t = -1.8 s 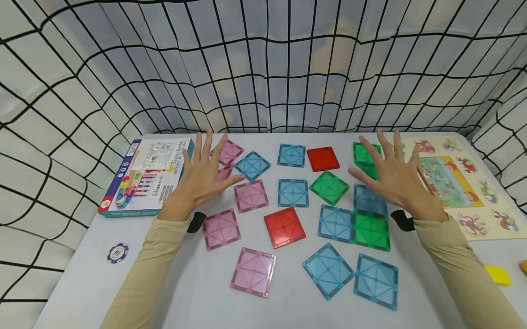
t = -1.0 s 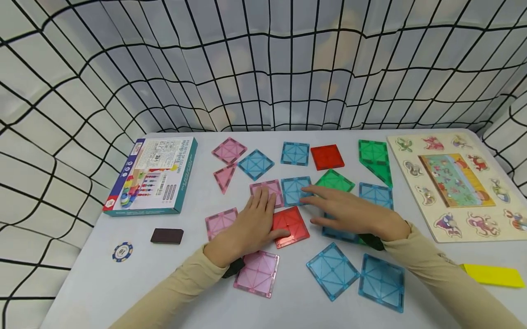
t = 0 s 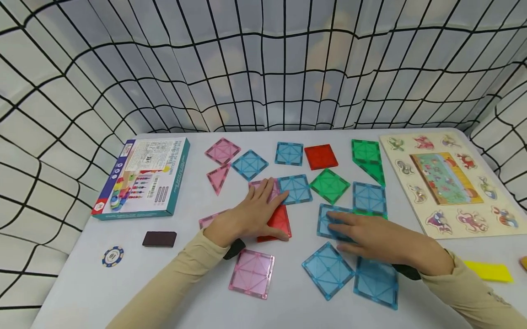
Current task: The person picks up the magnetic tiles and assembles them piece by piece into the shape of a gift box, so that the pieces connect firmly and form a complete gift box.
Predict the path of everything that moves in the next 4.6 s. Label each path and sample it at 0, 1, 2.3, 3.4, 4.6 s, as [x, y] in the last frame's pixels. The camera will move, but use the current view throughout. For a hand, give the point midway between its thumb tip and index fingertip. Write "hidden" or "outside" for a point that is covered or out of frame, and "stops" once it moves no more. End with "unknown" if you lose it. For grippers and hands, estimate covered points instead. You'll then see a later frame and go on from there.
red square magnetic tile: [276, 224] [263, 214] [276, 222] [274, 221] [252, 220]
blue square magnetic tile: [334, 222] [322, 222] [294, 224] stops
green square magnetic tile: [329, 186] [329, 186] [329, 185] [319, 197] [319, 197]
green square magnetic tile: [371, 216] [356, 230] [366, 234] [371, 227] [334, 221]
blue square magnetic tile: [369, 197] [369, 197] [369, 197] [382, 199] [368, 221]
left hand: [278, 212] [304, 224] [280, 215] [277, 217] [307, 224]
right hand: [319, 236] [334, 233] [318, 200] [358, 231] [345, 221]

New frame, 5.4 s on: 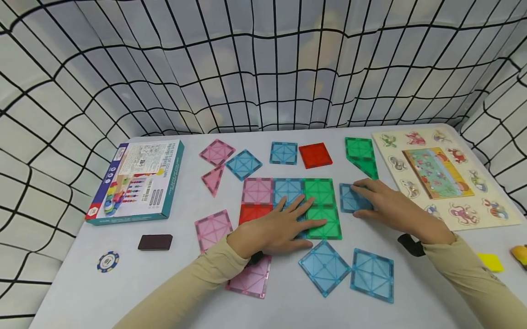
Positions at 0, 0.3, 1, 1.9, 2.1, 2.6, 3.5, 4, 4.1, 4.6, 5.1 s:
blue square magnetic tile: [356, 197] [342, 192] stops
blue square magnetic tile: [372, 275] [372, 275] [353, 233] [349, 220] stops
blue square magnetic tile: [324, 268] [324, 268] [324, 268] [317, 259] stops
pink square magnetic tile: [250, 275] [250, 275] [250, 275] [250, 275] [250, 275] [250, 275] [265, 270] [279, 258] stops
right hand: [341, 202] [327, 205] [340, 238] [304, 271] [302, 267] [300, 243] [283, 242] unknown

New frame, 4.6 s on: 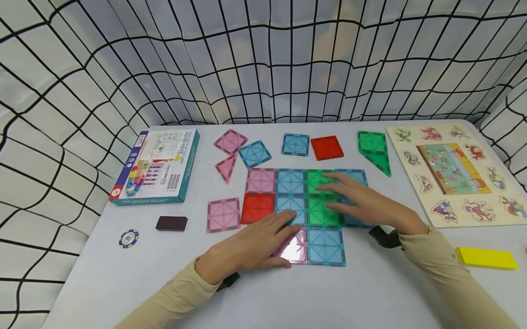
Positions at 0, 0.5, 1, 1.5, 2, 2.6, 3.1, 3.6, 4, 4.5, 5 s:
pink square magnetic tile: [261, 180] [261, 181] [260, 185] [260, 185] [261, 186] [261, 186] [261, 186] [261, 186] [261, 186] [266, 180] [273, 178]
red square magnetic tile: [258, 207] [258, 207] [261, 221] [257, 217] [257, 217] [257, 217] [257, 217] [257, 217] [257, 216] [262, 211] [270, 213]
blue square magnetic tile: [326, 247] [326, 248] [328, 255] [327, 257] [327, 257] [327, 257] [327, 257] [327, 257] [327, 257] [327, 257] [318, 261]
blue square magnetic tile: [296, 144] [296, 144] [296, 144] [295, 149] [292, 163] stops
red square magnetic tile: [327, 148] [327, 148] [327, 148] [322, 154] [320, 163] stops
pink square magnetic tile: [223, 215] [223, 215] [223, 215] hidden hidden [226, 214] [211, 195] [207, 194] stops
left hand: [286, 244] [280, 222] [282, 200] [286, 168] [268, 194] [222, 218] [210, 197] [238, 190] [231, 182] [246, 183] [263, 182]
right hand: [312, 199] [307, 204] [311, 184] [308, 175] [300, 184] [285, 191] [284, 192] [279, 198] unknown

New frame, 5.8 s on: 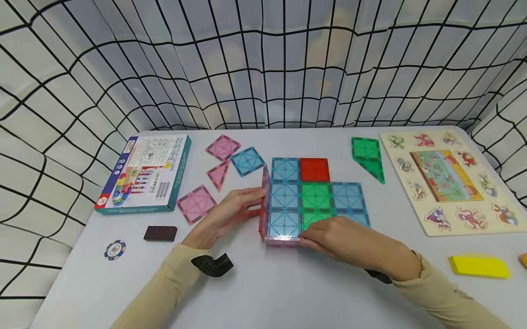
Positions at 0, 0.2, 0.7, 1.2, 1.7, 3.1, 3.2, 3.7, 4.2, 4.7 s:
left hand: [257, 190] [257, 191] [257, 190] [258, 190] [258, 195] [257, 202] [256, 203] [253, 194] [260, 165] [260, 167]
right hand: [290, 244] [291, 239] [277, 213] [276, 220] [281, 233] [259, 233] [259, 232] [286, 198] [342, 183] [356, 164]

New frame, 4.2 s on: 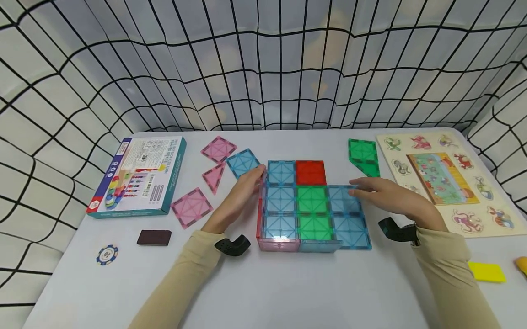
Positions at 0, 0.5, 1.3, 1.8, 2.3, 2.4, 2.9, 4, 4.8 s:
blue square magnetic tile: [344, 199] [344, 194] [329, 186] stops
blue square magnetic tile: [352, 231] [352, 227] [336, 220] stops
green square magnetic tile: [362, 151] [362, 151] [362, 151] [362, 151] [362, 151] [362, 151] [361, 150] [347, 162] [351, 160]
green triangular magnetic tile: [370, 169] [370, 169] [370, 169] [370, 169] [370, 169] [370, 169] [368, 170] [349, 176] hidden
right hand: [338, 186] [353, 167] [331, 172] [319, 154] [313, 159] [311, 162] [349, 155] [336, 170] [343, 165]

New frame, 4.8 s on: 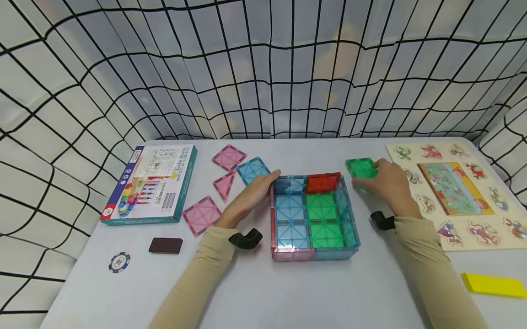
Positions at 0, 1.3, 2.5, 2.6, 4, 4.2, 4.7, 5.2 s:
green square magnetic tile: [361, 168] [318, 159] [314, 166] [319, 169] [344, 161] [343, 162] [342, 169] [327, 187]
green triangular magnetic tile: hidden [320, 202] [247, 240] stops
left hand: [269, 173] [326, 196] [234, 241] [235, 236] [301, 182] [301, 181] [300, 178] [294, 178]
right hand: [353, 173] [326, 173] [324, 181] [328, 182] [351, 173] [351, 172] [349, 177] [334, 191]

